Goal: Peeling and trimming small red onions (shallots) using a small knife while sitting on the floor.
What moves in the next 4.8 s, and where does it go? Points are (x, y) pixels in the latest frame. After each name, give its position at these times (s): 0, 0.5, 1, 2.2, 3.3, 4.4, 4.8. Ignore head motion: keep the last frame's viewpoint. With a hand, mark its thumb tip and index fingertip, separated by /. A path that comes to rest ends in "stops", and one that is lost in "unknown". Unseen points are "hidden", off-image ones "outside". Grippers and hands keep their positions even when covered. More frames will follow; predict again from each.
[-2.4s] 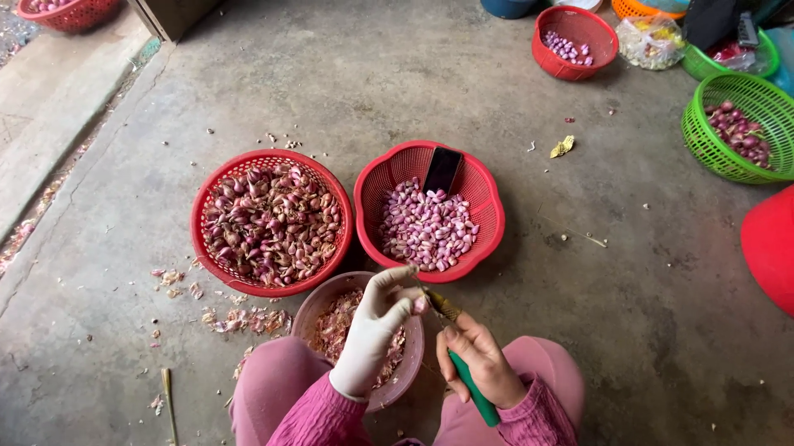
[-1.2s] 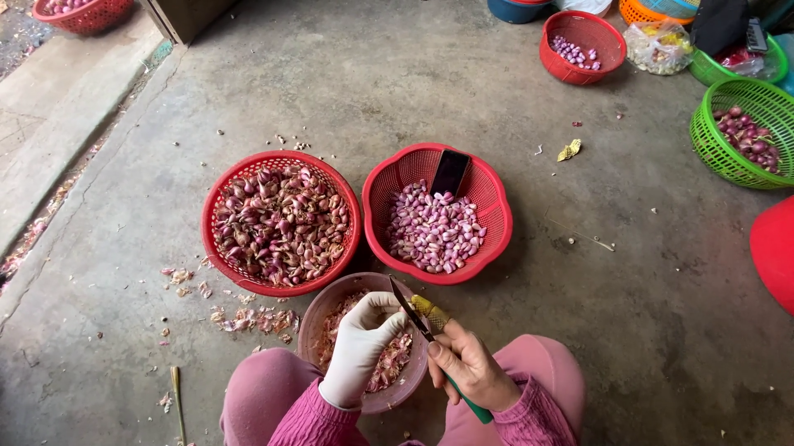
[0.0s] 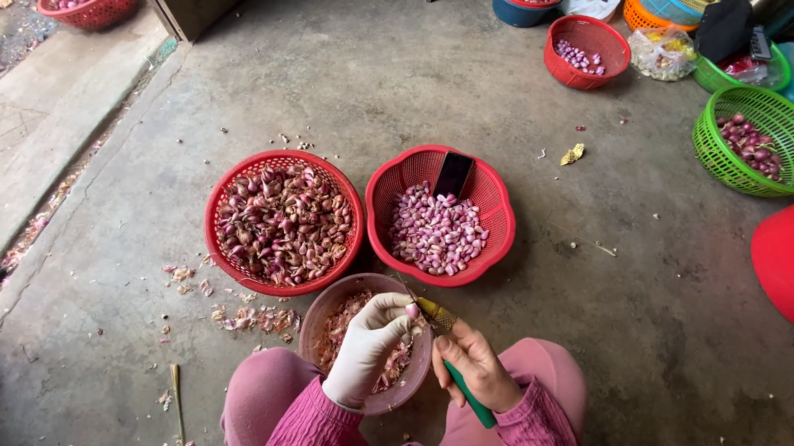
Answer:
right hand: (441, 342)/(420, 317) (447, 330)/(436, 296) (431, 346)/(424, 331) (435, 347)/(415, 327) (441, 344)/(417, 312) (443, 341)/(420, 316) (444, 346)/(418, 321)

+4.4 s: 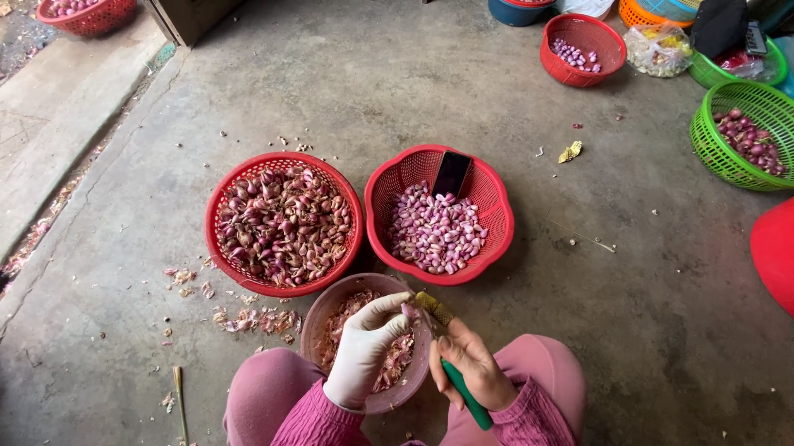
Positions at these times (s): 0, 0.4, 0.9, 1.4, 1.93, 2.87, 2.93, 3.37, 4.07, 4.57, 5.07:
small knife with green handle: (442, 354) (442, 356) (442, 353) (437, 355) (453, 353) hidden hidden hidden (432, 363) (411, 383) (408, 385)
small red shallot: hidden hidden hidden hidden hidden hidden hidden hidden (377, 326) (380, 358) (378, 343)
left hand: (405, 320)/(410, 298) (406, 321)/(405, 308) (407, 323)/(404, 306) (407, 323)/(402, 305) (396, 306)/(401, 288) (303, 255)/(304, 254) (304, 252)/(305, 250) (307, 257)/(293, 232) (380, 337)/(377, 322) (386, 375)/(385, 350) (379, 355)/(376, 333)
right hand: (442, 340)/(419, 315) (443, 345)/(417, 320) (443, 341)/(418, 317) (438, 344)/(414, 324) (453, 335)/(437, 312) unknown

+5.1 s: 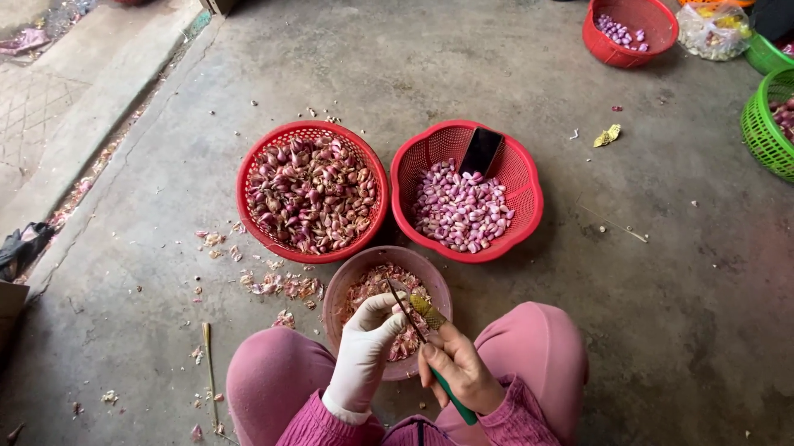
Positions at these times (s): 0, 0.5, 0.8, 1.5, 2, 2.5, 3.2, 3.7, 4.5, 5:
left hand: (400, 320)/(398, 300) (404, 320)/(398, 304) (407, 323)/(400, 308) (404, 319)/(407, 305) (408, 326)/(406, 317) (408, 322)/(408, 313) (408, 318)/(411, 303) (408, 324)/(408, 301) (406, 325)/(401, 297) (401, 321)/(402, 298)
right hand: (428, 350)/(412, 319) (431, 350)/(413, 318) (428, 349)/(417, 312) (438, 346)/(419, 313) (435, 349)/(421, 312) (445, 344)/(425, 315) (446, 341)/(425, 316) (443, 345)/(426, 307) (442, 342)/(421, 312) (438, 346)/(420, 313)

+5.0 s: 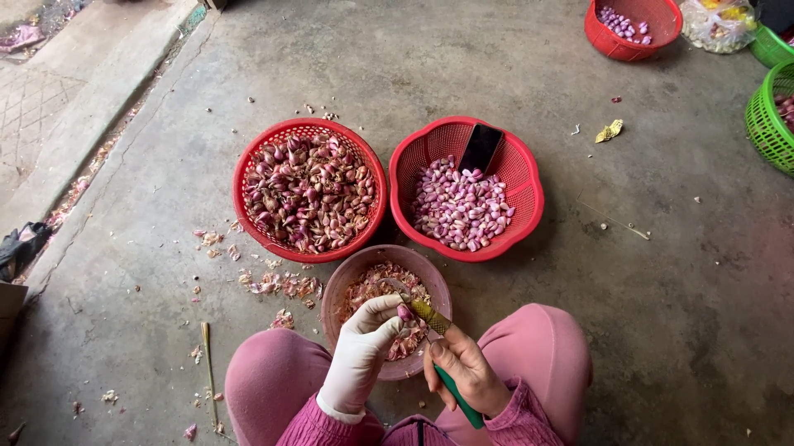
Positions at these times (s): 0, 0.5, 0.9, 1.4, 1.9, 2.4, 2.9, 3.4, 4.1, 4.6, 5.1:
small knife with green handle: (432, 354) (438, 351) (448, 354) (486, 346) (468, 353) (475, 352) (458, 359) (458, 367) (445, 361) (448, 356) (452, 368)
small red shallot: hidden hidden hidden hidden hidden (395, 206) (432, 318) stops
left hand: (398, 322)/(399, 299) (398, 319)/(402, 301) (409, 318)/(412, 295) (455, 205)/(453, 178) (332, 226)/(327, 228) (391, 209)/(394, 198) (430, 333)/(432, 307) (422, 336)/(421, 301) (422, 325)/(421, 311) (428, 334)/(425, 320) (420, 329)/(424, 313)
right hand: (436, 348)/(418, 313) (440, 342)/(417, 316) (452, 342)/(432, 337) (488, 343)/(482, 299) (470, 347)/(456, 309) (477, 336)/(456, 318) (459, 358)/(443, 326) (457, 347)/(456, 304) (444, 361)/(442, 364) (445, 354)/(445, 316) (460, 358)/(449, 363)

